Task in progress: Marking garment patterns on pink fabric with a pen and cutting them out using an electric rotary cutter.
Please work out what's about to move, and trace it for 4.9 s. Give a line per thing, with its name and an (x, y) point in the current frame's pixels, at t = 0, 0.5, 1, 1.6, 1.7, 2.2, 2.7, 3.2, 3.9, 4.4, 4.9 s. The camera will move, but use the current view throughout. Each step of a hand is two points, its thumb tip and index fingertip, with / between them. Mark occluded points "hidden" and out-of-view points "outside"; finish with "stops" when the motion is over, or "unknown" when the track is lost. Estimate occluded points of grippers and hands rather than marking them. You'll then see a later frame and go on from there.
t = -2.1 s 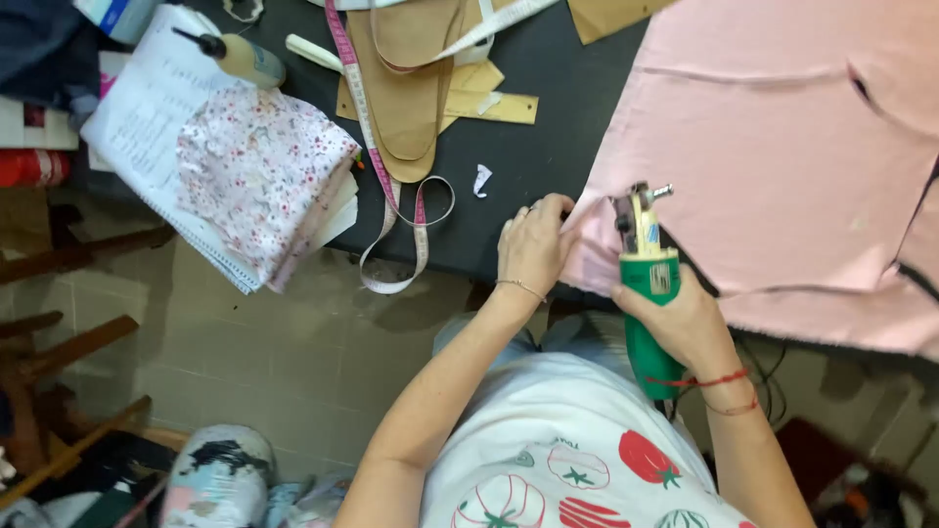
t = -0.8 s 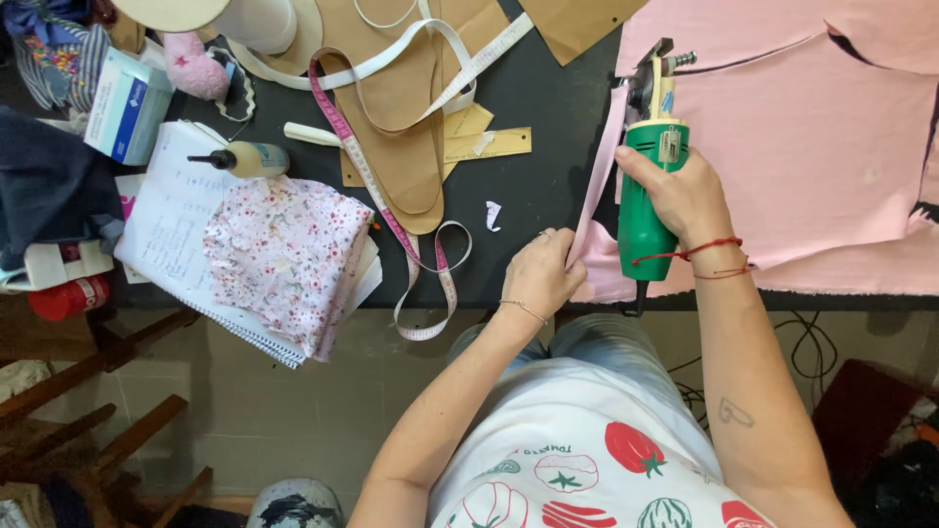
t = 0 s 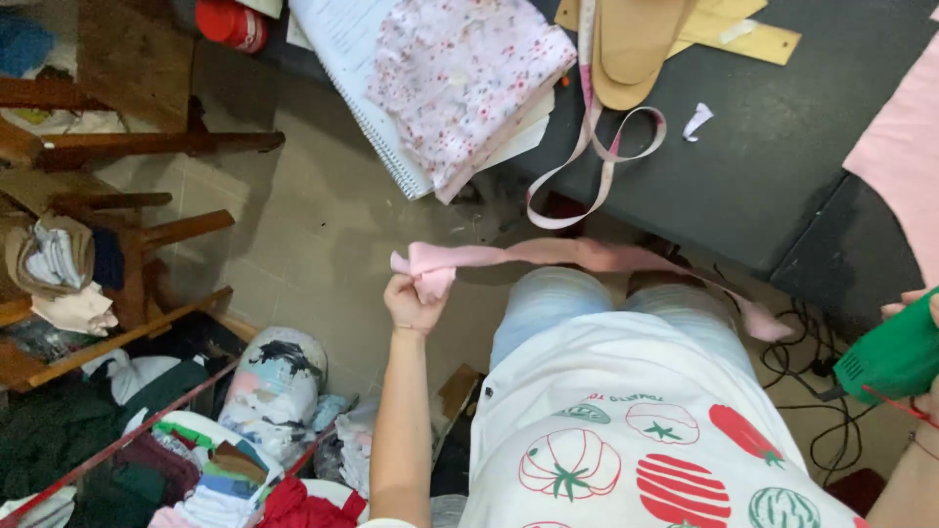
green electric rotary cutter: (892, 356) (889, 368) (887, 379) outside outside outside outside outside outside outside outside
pink fabric scrap strip: (543, 254) (376, 242) (441, 213) (493, 204) stops
left hand: (415, 280)/(420, 269) (315, 279)/(316, 285) (442, 249)/(433, 232) outside outside outside outside outside outside outside outside

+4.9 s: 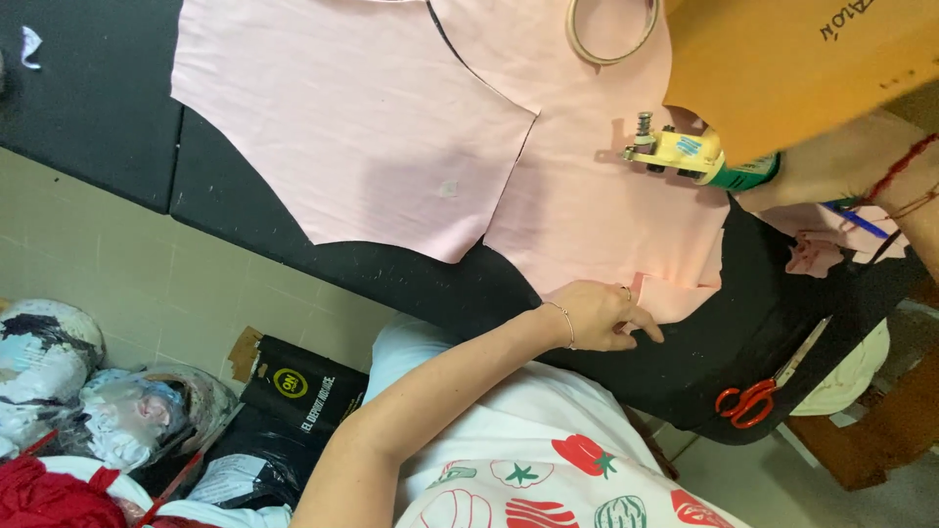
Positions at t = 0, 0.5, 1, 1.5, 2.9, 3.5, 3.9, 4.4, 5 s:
green electric rotary cutter: (722, 161) (670, 145) (610, 157) (737, 370) hidden hidden hidden (698, 343) (698, 343)
cut pink fabric panel: (352, 125) (355, 113) (318, 100) (337, 107) outside outside outside stops
cut pink fabric panel: (609, 235) (609, 258) (609, 258) (609, 258) hidden hidden hidden (606, 243) (592, 281)
left hand: (629, 341)/(657, 338) (444, 205)/(436, 200) (387, 199)/(387, 198) (465, 152)/(488, 137) unknown
right hand: (722, 209)/(716, 129) (683, 203)/(701, 178) (599, 220)/(618, 138) (697, 383)/(758, 390) outside outside outside (566, 366)/(587, 357) (629, 385)/(635, 373)

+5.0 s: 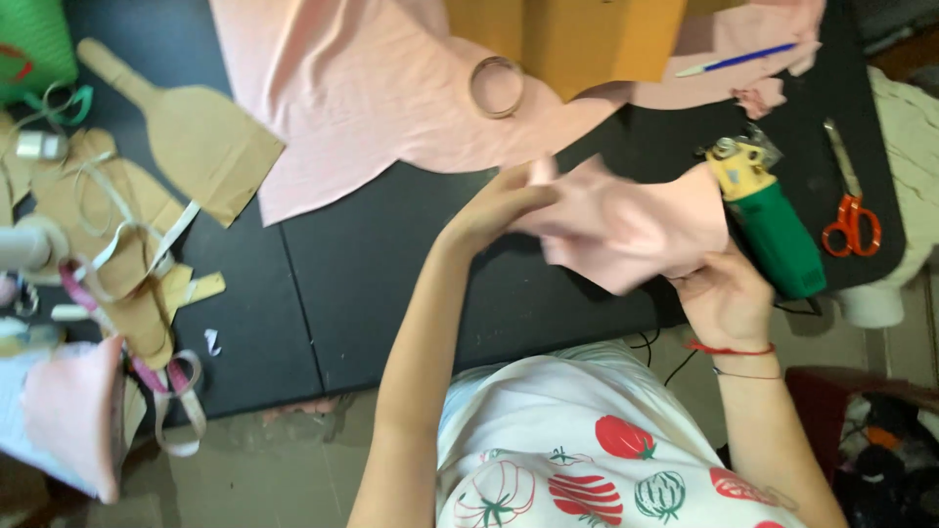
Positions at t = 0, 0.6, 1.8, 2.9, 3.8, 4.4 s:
cut pink fabric panel: (624, 223) (208, 400) (77, 412) stops
large pink fabric sheet: (374, 88) (374, 88) (374, 88) (374, 88) (374, 88) (490, 75)
blue and white pen: (738, 60) (738, 60) (738, 60) (738, 60) (738, 60) (552, 156)
roll of clear tape: (496, 87) (496, 87) (496, 87) (471, 130) (157, 327) (157, 327)
brown paper pants pattern marked XS: (484, 22) (484, 22) (484, 22) (516, 67) (130, 174) (130, 174)
brown paper pattern with taped ends: (602, 41) (602, 41) (602, 41) outside (233, 154) (233, 154)
paddle-shaped brown paper pattern: (210, 147) (210, 147) (179, 148) (26, 98) stops
left hand: (555, 192)/(541, 196) (70, 503)/(16, 505) (285, 193)/(243, 164) (440, 120)/(436, 116) (188, 301)/(172, 292) (287, 184)/(258, 186)
right hand: (703, 256)/(697, 244) (178, 377)/(197, 373) (466, 252)/(464, 239) (481, 59)/(497, 38) (463, 110)/(464, 81) (579, 151)/(591, 169)

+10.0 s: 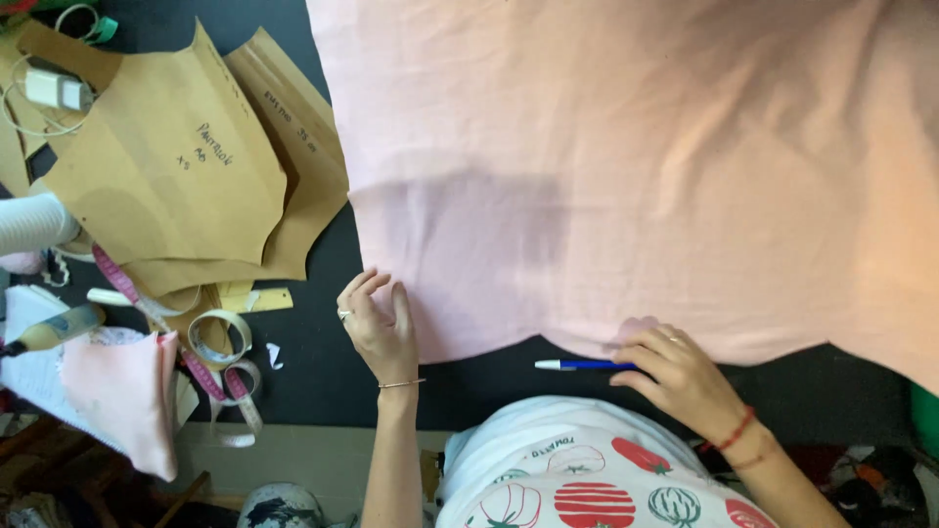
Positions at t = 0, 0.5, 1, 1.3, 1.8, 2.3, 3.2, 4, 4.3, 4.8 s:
large pink fabric sheet: (631, 169) (715, 275) (702, 323) (667, 386) (598, 387) outside stops
blue and white pen: (590, 365) (832, 431) (855, 417) (857, 498) (809, 488) (626, 482) (598, 519) (706, 286) (705, 286) (713, 321)
brown paper pattern with taped ends: (293, 161) (293, 161) (293, 161) (293, 161) (293, 161) (293, 161) (551, 200) (551, 220) (551, 215) (544, 222)
left hand: (401, 279)/(387, 274) (419, 357)/(378, 352) (399, 383)/(383, 397) (400, 422)/(386, 423) (405, 423)/(408, 405) (358, 302)/(324, 287) (409, 437)/(374, 424) (407, 384)/(379, 370) (414, 373)/(386, 368) (404, 364)/(383, 356)
right hand: (614, 378)/(622, 355) (782, 393)/(795, 382) (808, 356)/(814, 367) (816, 411)/(834, 428) (784, 423)/(795, 437) (628, 398)/(624, 404) (627, 402)/(645, 379) (681, 257)/(694, 251) (676, 254)/(692, 251) (680, 287)/(696, 278)

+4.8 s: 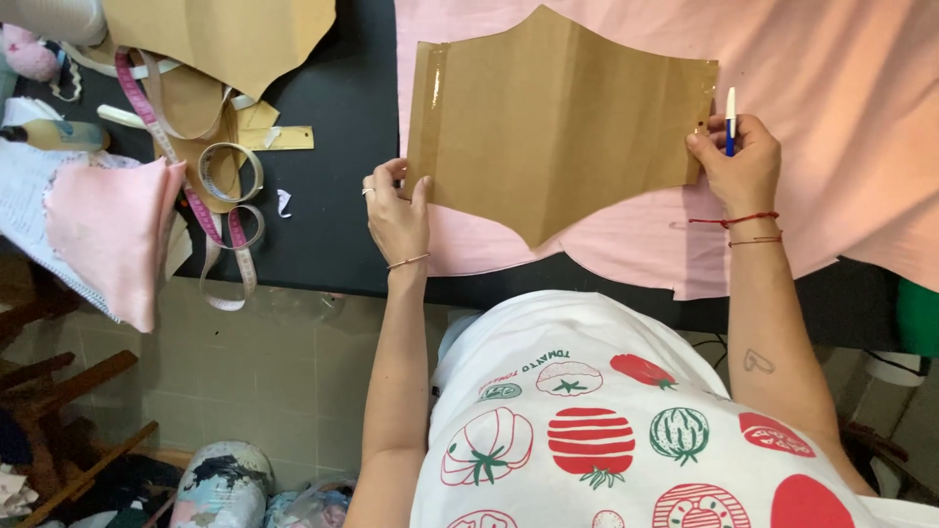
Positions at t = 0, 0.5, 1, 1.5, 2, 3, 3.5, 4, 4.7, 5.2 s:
blue and white pen: (731, 126) (735, 127) (735, 131) (737, 130) (713, 120) (431, 13) (479, 24) outside (773, 90) (724, 221)
brown paper pattern with taped ends: (558, 125) (557, 126) (561, 124) (558, 125) (559, 122) (521, 119) (524, 113) (531, 107) (550, 120) (547, 115)
left hand: (424, 182)/(405, 167) (430, 185)/(410, 164) (573, 205)/(576, 146) (578, 206)/(582, 147) (582, 207)/(562, 130) (562, 199)/(523, 124) (562, 195)/(528, 128) (571, 194)/(531, 115) (636, 170)/(661, 106) (668, 160)/(694, 97)
right hand: (693, 136)/(710, 126) (701, 135)/(716, 131) (699, 135)/(715, 133) (697, 136)/(717, 125) (690, 112)/(703, 99) (404, 46)/(410, 41) (446, 29)/(454, 27) outside (758, 66)/(759, 62) (712, 196)/(714, 190)

